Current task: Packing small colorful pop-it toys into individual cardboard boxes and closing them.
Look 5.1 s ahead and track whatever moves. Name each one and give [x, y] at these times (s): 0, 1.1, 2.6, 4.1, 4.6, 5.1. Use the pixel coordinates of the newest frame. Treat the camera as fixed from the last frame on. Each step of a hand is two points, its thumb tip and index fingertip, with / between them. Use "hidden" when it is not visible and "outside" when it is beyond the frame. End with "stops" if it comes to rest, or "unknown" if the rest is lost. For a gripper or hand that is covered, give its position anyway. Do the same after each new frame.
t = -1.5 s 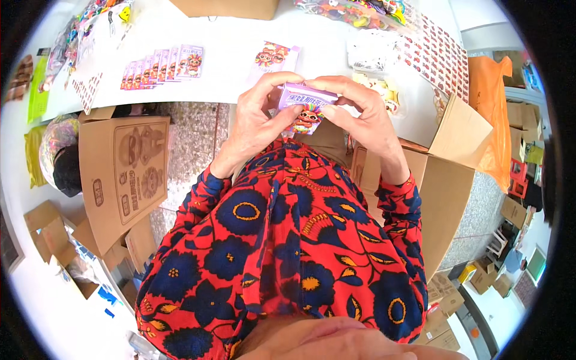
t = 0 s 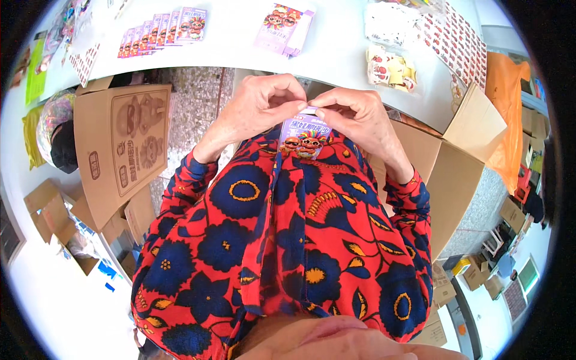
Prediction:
purple cartoon-printed box: [305, 134] [303, 135] [307, 129] [298, 114] [227, 52] [198, 20]
left hand: [301, 105]/[299, 104] [293, 111]/[297, 110] [296, 127]/[299, 107] [284, 109]/[284, 87] [224, 50]/[219, 34] [215, 16]/[213, 3]
right hand: [321, 112]/[314, 104] [332, 120]/[320, 113] [322, 114]/[305, 102] [322, 108]/[315, 90] [305, 76]/[297, 52] [309, 89]/[299, 78]

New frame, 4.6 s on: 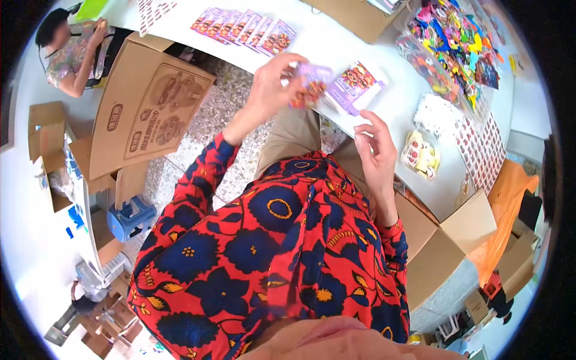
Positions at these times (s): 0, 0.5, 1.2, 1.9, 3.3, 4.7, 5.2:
purple cartoon-printed box: [308, 85] [285, 36] stops
purple cartoon-printed box: [354, 86] [354, 86] [354, 86] [370, 81] [392, 136] [397, 148] [394, 156]
left hand: [301, 80]/[305, 64] [298, 40]/[304, 27] [365, 101]/[355, 57] [368, 102]/[363, 51] [384, 140]/[395, 97] [392, 162]/[403, 144] [389, 170]/[401, 152]
right hand: [359, 137]/[362, 115] [354, 148]/[350, 135] [352, 148]/[350, 136] [380, 124]/[397, 105] [405, 138]/[417, 128] [410, 153]/[433, 121] [410, 159]/[419, 133]

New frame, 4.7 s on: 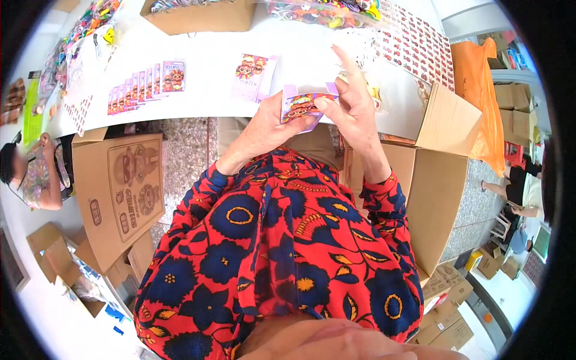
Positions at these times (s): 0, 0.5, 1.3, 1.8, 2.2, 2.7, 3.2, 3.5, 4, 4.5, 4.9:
purple cartoon-printed box: [306, 104] [308, 114] [304, 122] [305, 121] [309, 127] [300, 125] [299, 126] [296, 127] [305, 107] [244, 84] [220, 79]
left hand: [313, 120]/[316, 96] [314, 128]/[317, 105] [313, 133]/[318, 112] [307, 135]/[313, 115] [309, 141]/[314, 117] [306, 135]/[314, 118] [304, 138]/[310, 118] [301, 139]/[308, 120] [280, 127]/[273, 71] [256, 95]/[255, 79] [233, 85]/[229, 73]
right hand: [317, 100]/[323, 56] [321, 106]/[316, 77] [318, 101]/[310, 85] [323, 109]/[310, 93] [324, 103]/[313, 90] [323, 111]/[304, 93] [321, 120]/[303, 97] [316, 121]/[300, 100] [316, 83]/[302, 80] [280, 70]/[275, 71] outside

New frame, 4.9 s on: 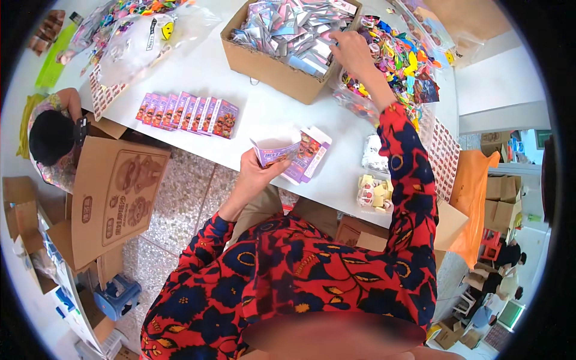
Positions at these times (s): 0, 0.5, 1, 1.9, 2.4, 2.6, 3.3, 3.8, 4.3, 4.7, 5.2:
purple cartoon-printed box: [275, 150] [276, 152] [288, 155] [306, 173] [318, 182] [322, 181] [327, 182] [329, 189] [338, 188] [329, 183] [315, 167]
pink and silver foil packet: hidden [322, 47] [330, 39] [346, 155] [362, 191] [362, 189] [348, 188] [334, 170] [340, 177] [327, 176] [317, 158]
left hand: [287, 163]/[285, 148] [285, 165]/[283, 149] [295, 173]/[292, 155] [310, 192]/[310, 174] [320, 201]/[320, 173] [320, 199]/[318, 170] [316, 198]/[320, 174] [315, 193]/[322, 170] [323, 201]/[326, 180] [314, 197]/[318, 180] [307, 179]/[309, 165]
right hand: [330, 45]/[331, 34] [324, 47]/[326, 43] [335, 25]/[348, 29] [386, 159]/[381, 149] [395, 192]/[393, 185] [395, 188]/[393, 181] [366, 182]/[362, 171] [348, 196]/[369, 156] [348, 198]/[357, 173] [338, 201]/[342, 180] [381, 92]/[381, 84]

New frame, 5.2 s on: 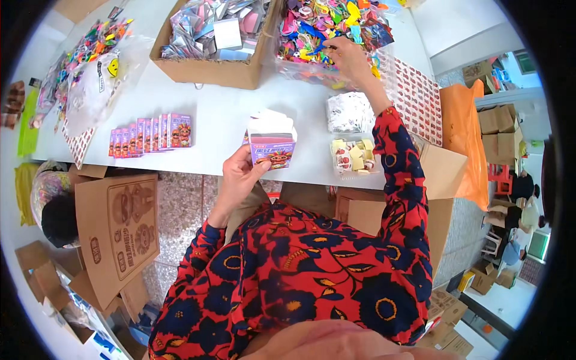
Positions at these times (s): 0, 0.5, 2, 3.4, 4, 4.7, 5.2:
purple cartoon-printed box: [272, 148] [269, 142] [282, 142] [300, 151] [294, 150] [293, 153] [291, 158]
pink and silver foil packet: [271, 139] [268, 135] [282, 132] hidden hidden hidden hidden
blue pop-it toy: hidden hidden hidden [341, 127] [310, 141] [297, 154] hidden
green pop-it toy: hidden hidden [344, 22] [315, 136] hidden hidden hidden
left hand: [267, 162]/[266, 147] [264, 157]/[262, 141] [275, 158]/[274, 143] [294, 167]/[291, 151] [290, 167]/[286, 150] [288, 171]/[285, 152] [289, 172]/[284, 156]
right hand: [328, 52]/[325, 44] [318, 26]/[318, 22] [341, 19]/[339, 18] [326, 128]/[320, 118] [310, 147]/[297, 128] [312, 144]/[293, 134] [313, 185]/[295, 162]

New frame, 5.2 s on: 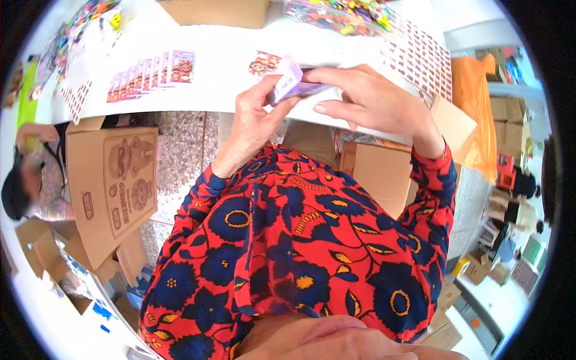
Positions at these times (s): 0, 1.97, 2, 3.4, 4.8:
purple cartoon-printed box: [297, 85] [309, 100] [308, 99] [303, 96] [314, 97]
small white packet: hidden hidden hidden [375, 57] [347, 63]
left hand: [295, 99]/[289, 82] [301, 111]/[299, 97] [301, 111]/[299, 97] [294, 106]/[290, 93] [305, 109]/[302, 94]
right hand: [321, 103]/[302, 78] [342, 85]/[338, 76] [339, 86]/[335, 75] [374, 61]/[374, 53] [353, 73]/[356, 66]

